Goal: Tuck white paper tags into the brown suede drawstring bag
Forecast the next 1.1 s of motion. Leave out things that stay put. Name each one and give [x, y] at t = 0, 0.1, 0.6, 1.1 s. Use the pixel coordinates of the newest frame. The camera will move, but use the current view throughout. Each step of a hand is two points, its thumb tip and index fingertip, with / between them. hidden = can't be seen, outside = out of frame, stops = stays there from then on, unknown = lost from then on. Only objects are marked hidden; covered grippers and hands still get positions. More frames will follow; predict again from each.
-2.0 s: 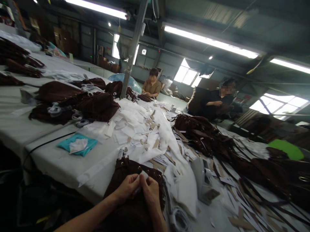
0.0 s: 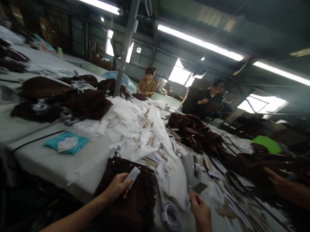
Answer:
left hand: [134, 180]/[130, 185] [134, 180]/[130, 184] [134, 178]/[133, 182] [131, 175]/[130, 181]

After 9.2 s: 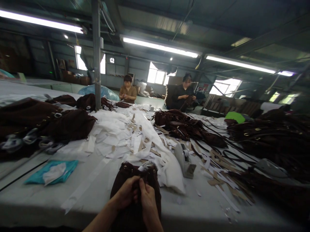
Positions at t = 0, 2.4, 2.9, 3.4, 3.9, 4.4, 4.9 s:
brown suede drawstring bag: [136, 195] [137, 189] [137, 191] [137, 190] [133, 190] stops
white paper wrap: hidden [131, 189] [142, 197] [136, 192] [140, 197] [140, 189] [141, 186]
left hand: [142, 176]/[143, 185] [129, 180]/[131, 175] [143, 188]/[142, 182] [143, 176]/[145, 182] [143, 178]/[144, 179] [140, 180]/[142, 178] [142, 177]/[143, 183]
right hand: [142, 177]/[137, 186] [145, 184]/[142, 186] [154, 174]/[153, 174] [143, 183]/[143, 177] [147, 181]/[144, 178] [144, 188]/[142, 192] [147, 183]/[142, 188]

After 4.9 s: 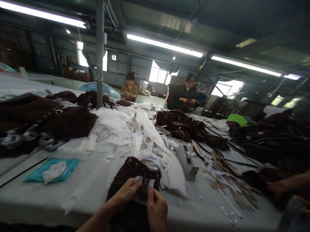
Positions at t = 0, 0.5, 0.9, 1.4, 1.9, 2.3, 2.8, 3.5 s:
white paper wrap: [143, 189] [142, 185] [142, 183] [140, 187] [139, 183] [139, 184] [138, 184] [144, 189]
left hand: [145, 180]/[145, 186] [144, 185]/[146, 186] [143, 185]/[141, 189] [143, 184]/[141, 190] [144, 184]/[141, 186] [143, 181]/[141, 183] [140, 182]/[141, 179] [142, 195]/[148, 190]
right hand: [149, 186]/[144, 191] [146, 185]/[144, 191] [142, 187]/[139, 189] [142, 182]/[143, 187] [142, 179]/[142, 183] [141, 178]/[140, 182] [143, 179]/[141, 181] [146, 186]/[148, 194]

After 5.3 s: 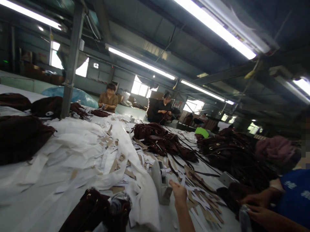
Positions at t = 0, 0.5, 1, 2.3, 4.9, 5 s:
white paper wrap: hidden hidden outside outside outside [98, 228]

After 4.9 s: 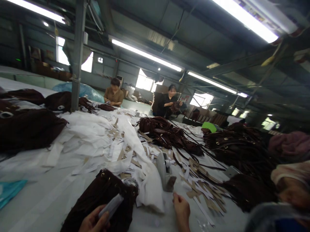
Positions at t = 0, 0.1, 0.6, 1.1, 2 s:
brown suede drawstring bag: [101, 205] [100, 209] [97, 212] [95, 211] [98, 212]
left hand: [111, 207]/[113, 206] [111, 206]/[113, 204] [110, 210]/[113, 207] [109, 208]/[112, 208] [103, 200]/[110, 208]
right hand: [173, 188]/[172, 198] [164, 190]/[162, 197] [111, 201]/[111, 217] [111, 201]/[112, 222] [129, 200]/[127, 197]

